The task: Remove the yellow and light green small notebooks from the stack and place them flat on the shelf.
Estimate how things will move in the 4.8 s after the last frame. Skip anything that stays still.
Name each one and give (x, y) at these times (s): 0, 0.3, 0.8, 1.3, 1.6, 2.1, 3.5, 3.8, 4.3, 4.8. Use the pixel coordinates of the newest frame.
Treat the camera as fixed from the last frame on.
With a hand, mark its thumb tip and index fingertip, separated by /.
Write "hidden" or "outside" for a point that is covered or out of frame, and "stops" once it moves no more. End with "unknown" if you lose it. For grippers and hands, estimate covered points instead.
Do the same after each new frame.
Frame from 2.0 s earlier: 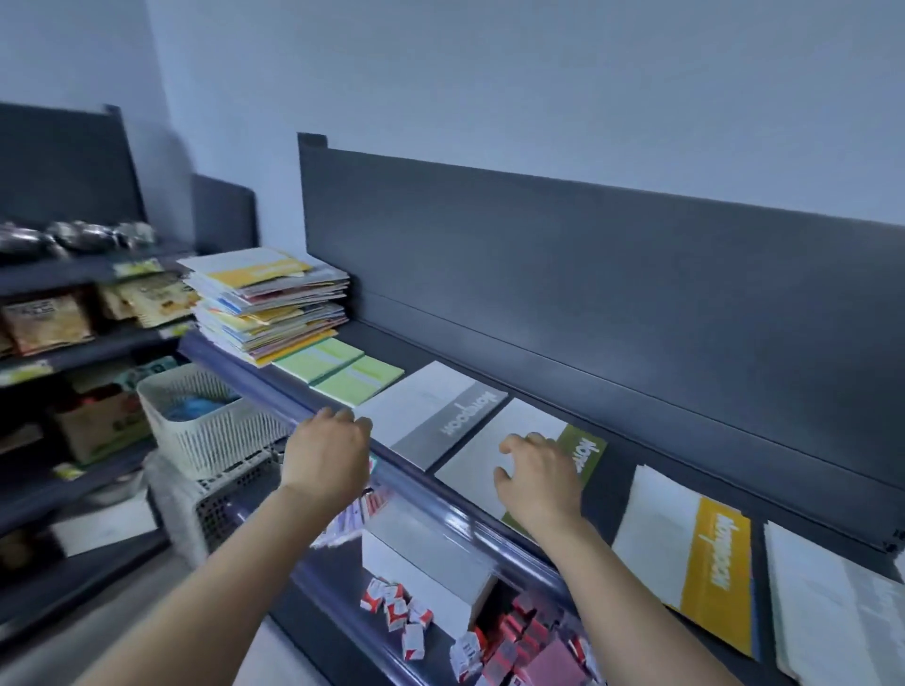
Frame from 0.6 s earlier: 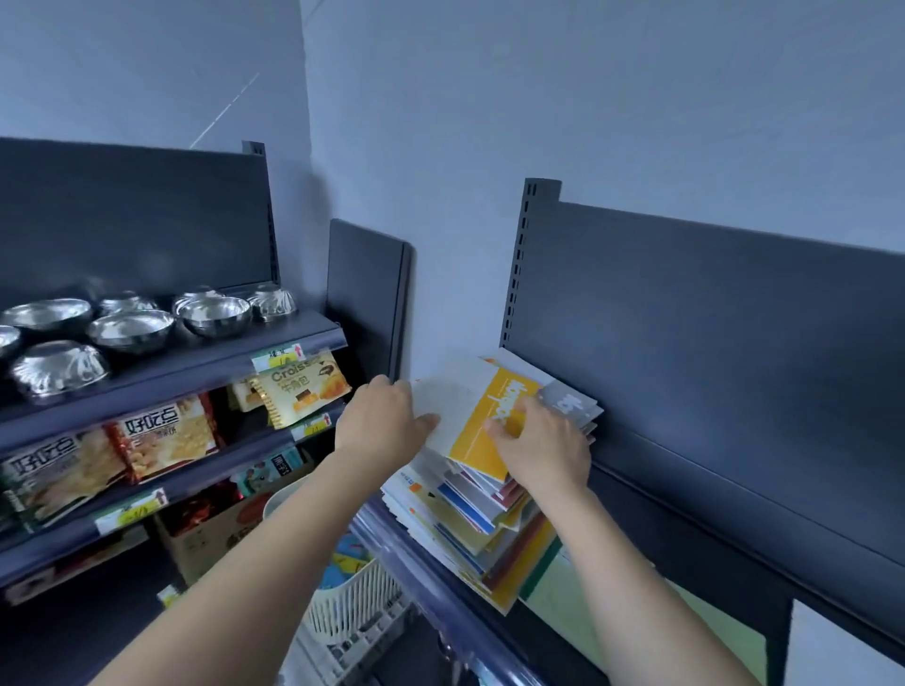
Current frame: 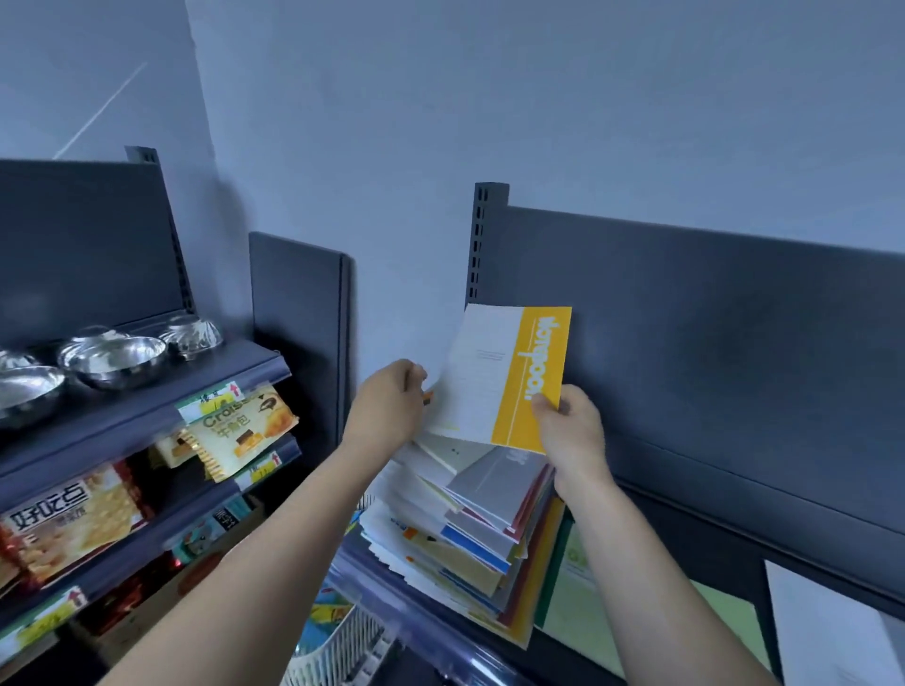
white notebook with yellow band: (502, 375) (526, 383) (553, 396) (691, 448) (802, 532) (868, 619) outside outside outside outside
small light green Gambit notebook: (452, 453) (441, 426) (450, 401) (577, 452) (695, 550) (721, 651) (716, 642) stops
left hand: (408, 370)/(416, 386) (432, 406)/(403, 407) (413, 369)/(400, 365) (543, 429)/(546, 413) (651, 531)/(641, 505) (690, 650)/(656, 618) outside outside outside outside
right hand: (539, 393)/(533, 398) (568, 399)/(557, 404) (604, 415)/(587, 413) (771, 488)/(750, 493) outside outside outside outside outside outside

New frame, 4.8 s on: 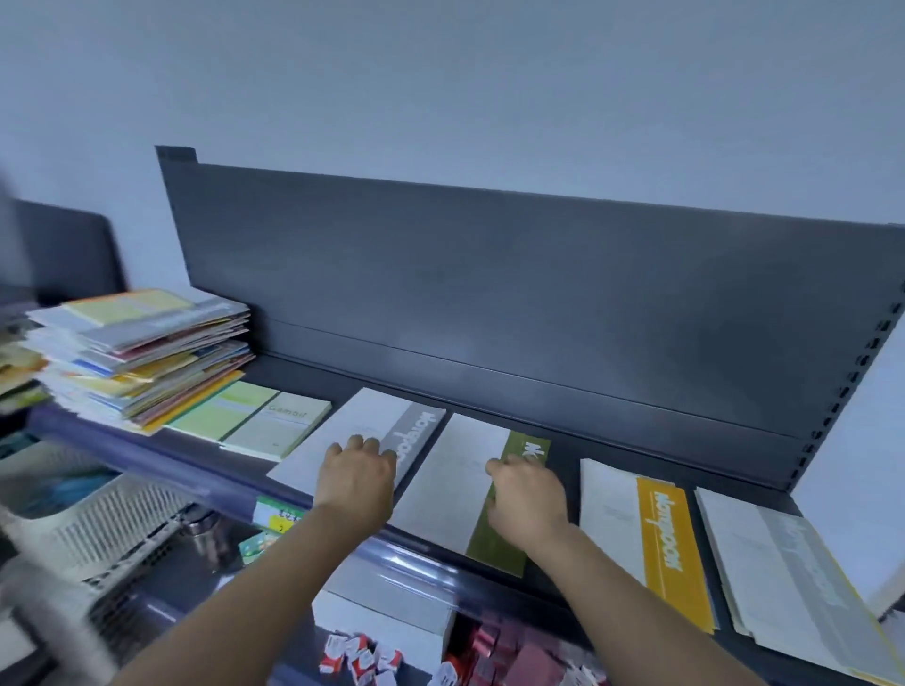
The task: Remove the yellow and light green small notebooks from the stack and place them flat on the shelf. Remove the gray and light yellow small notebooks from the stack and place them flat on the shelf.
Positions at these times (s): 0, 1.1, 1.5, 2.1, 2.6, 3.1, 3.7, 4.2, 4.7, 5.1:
small light yellow Gambit notebook: (127, 306) (127, 306) (127, 306) (117, 276) (110, 259) (191, 305) (208, 385) (214, 403) (207, 411) (207, 411)
white notebook with gray band: (153, 324) (153, 324) (153, 324) (155, 311) (162, 299) (243, 298) (298, 348) (304, 374) (331, 389) (350, 439)
left hand: (383, 475)/(383, 455) (34, 344)/(40, 337) (71, 296)/(71, 295) (88, 281)/(80, 274) (83, 278)/(72, 274) (134, 301)/(136, 312) (167, 387)/(173, 391) (195, 419)/(182, 404) (266, 406)/(273, 411) (287, 442)/(286, 442)
right hand: (497, 489)/(492, 473) (120, 347)/(138, 337) (112, 316)/(154, 311) (142, 308)/(192, 300) (169, 313)/(182, 319) (238, 323)/(237, 310) (317, 366)/(315, 355) (324, 382)/(322, 371) (344, 400)/(350, 389) (379, 447)/(386, 448)

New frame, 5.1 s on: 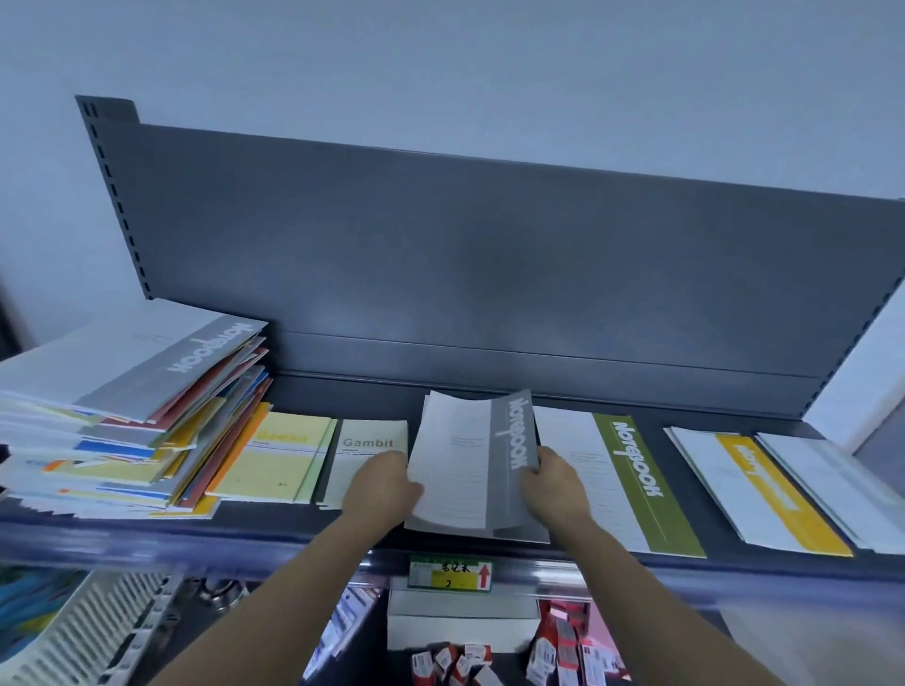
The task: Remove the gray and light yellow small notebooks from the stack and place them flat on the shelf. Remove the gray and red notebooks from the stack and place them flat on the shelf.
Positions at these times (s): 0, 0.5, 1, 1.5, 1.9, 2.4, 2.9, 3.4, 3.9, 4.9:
white notebook with gray band: (472, 461) (477, 470) (468, 443) stops
white notebook with gray band: (130, 356) (130, 356) (130, 356) (130, 356) (130, 356) (151, 352) (199, 356) (209, 359) (226, 360) (407, 365)
white notebook with red band: hidden hidden hidden hidden hidden hidden (118, 397) (94, 341) (107, 350) (297, 345)
left hand: (412, 482)/(409, 482) (427, 495)/(410, 488) (364, 507)/(359, 484) (128, 456)/(142, 437) outside/(8, 371) (54, 351)/(20, 352) (70, 322)/(77, 346) (96, 361)/(71, 354) (91, 351)/(90, 379) (270, 363)/(291, 380)
right hand: (527, 465)/(523, 463) (534, 487)/(533, 477) (480, 473)/(475, 450) (283, 430)/(277, 414) (146, 374)/(167, 362) (148, 358)/(225, 339) (234, 357)/(254, 357) (235, 359)/(256, 349) (248, 359)/(269, 347) (458, 385)/(467, 371)

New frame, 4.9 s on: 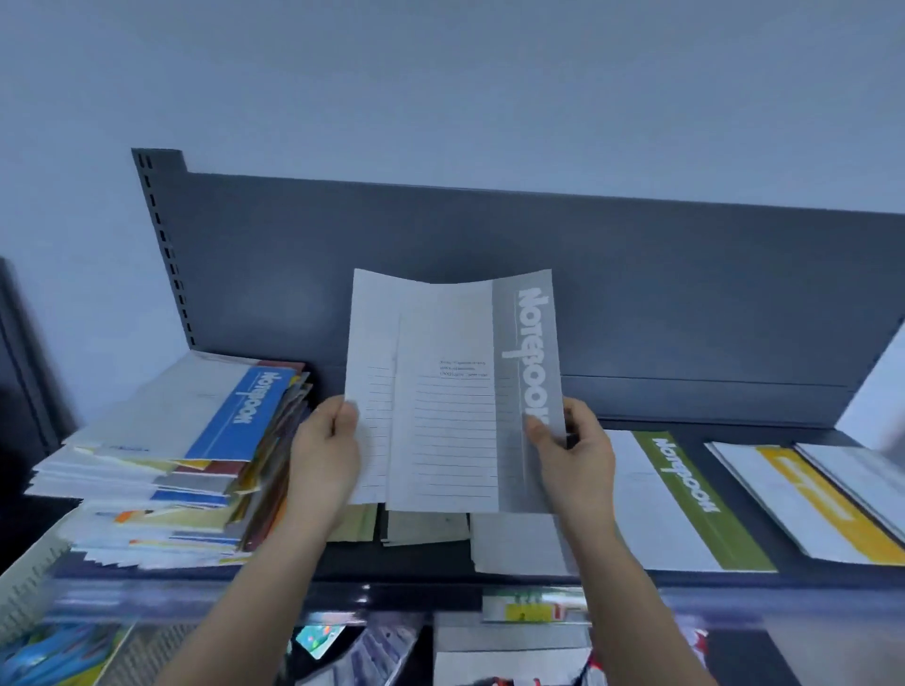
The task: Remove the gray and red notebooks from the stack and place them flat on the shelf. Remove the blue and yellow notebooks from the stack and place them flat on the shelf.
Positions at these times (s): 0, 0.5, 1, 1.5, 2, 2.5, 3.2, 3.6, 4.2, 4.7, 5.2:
white notebook with gray band: (474, 396) (679, 448) (678, 471) (657, 495) (647, 498) stops
white notebook with red band: (373, 382) (547, 459) (556, 467) (523, 489) (524, 498) (532, 470) stops
white notebook with blue band: (191, 407) (191, 407) (191, 407) (191, 407) (191, 407) (191, 407) (191, 407) (191, 407) (191, 407) (231, 397) (257, 371)
white notebook with yellow band: hidden hidden hidden hidden hidden hidden hidden hidden hidden (200, 453) (154, 389)
left hand: (345, 401)/(368, 417) (493, 459)/(507, 476) (504, 459)/(522, 477) (476, 480)/(474, 490) (505, 505)/(472, 477) (513, 509)/(492, 494) (360, 592)/(352, 559) (158, 591)/(166, 563) (91, 444)/(101, 433) (140, 414)/(105, 430) (76, 375)/(67, 395)
right hand: (531, 414)/(538, 399) (751, 464)/(750, 450) (735, 476)/(729, 467) (715, 490)/(713, 485) (712, 502)/(710, 485) (699, 498)/(686, 475) (515, 525)/(499, 493) (349, 521)/(340, 485) (214, 428)/(276, 402) (246, 407)/(274, 401) (296, 371)/(295, 376)

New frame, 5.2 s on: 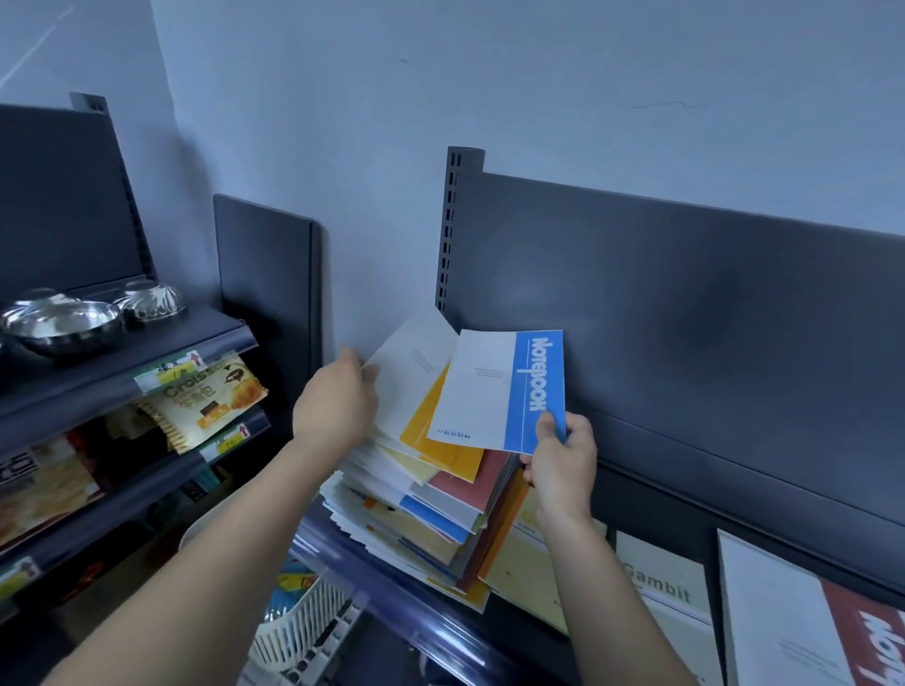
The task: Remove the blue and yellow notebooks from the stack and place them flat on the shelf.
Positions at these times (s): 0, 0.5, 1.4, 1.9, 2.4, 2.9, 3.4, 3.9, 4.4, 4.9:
white notebook with blue band: (502, 390) (608, 435) outside outside outside outside outside outside stops
white notebook with yellow band: (421, 389) (475, 394) outside outside outside outside outside outside stops
left hand: (368, 357)/(357, 371) (409, 389)/(409, 403) outside outside outside outside outside outside outside outside
right hand: (552, 410)/(547, 415) (674, 511)/(666, 495) outside unknown

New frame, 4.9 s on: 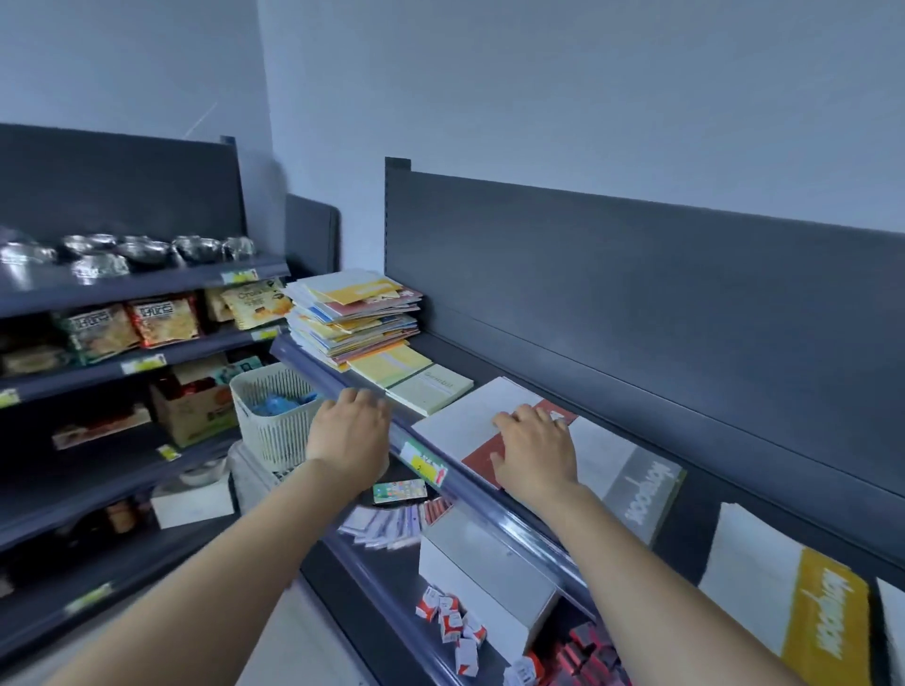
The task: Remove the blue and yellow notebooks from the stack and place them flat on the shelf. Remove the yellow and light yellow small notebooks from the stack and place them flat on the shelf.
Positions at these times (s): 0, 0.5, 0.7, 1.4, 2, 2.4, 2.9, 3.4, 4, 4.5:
white notebook with yellow band: (349, 286) (349, 286) (349, 286) (349, 286) (352, 259) (381, 262) (388, 276) (404, 276) (464, 329) (488, 383)
small light yellow Gambit notebook: hidden hidden hidden hidden (315, 275) (315, 275) (327, 277) (333, 246) (378, 293) (404, 354)
left hand: (382, 425)/(384, 400) (289, 359)/(292, 346) (279, 335)/(283, 324) (318, 277)/(307, 273) (318, 249)/(318, 253) (324, 272)/(327, 280) (346, 282)/(342, 277) (342, 255)/(339, 262) (386, 304)/(380, 312) (400, 361)/(394, 368)
right hand: (494, 443)/(496, 415) (381, 371)/(386, 352) (364, 344)/(369, 329) (346, 283)/(368, 298) (356, 273)/(376, 287) (389, 275)/(384, 281) (400, 286)/(392, 288) (414, 288)/(405, 290) (480, 343)/(468, 345) (507, 397)/(498, 400)

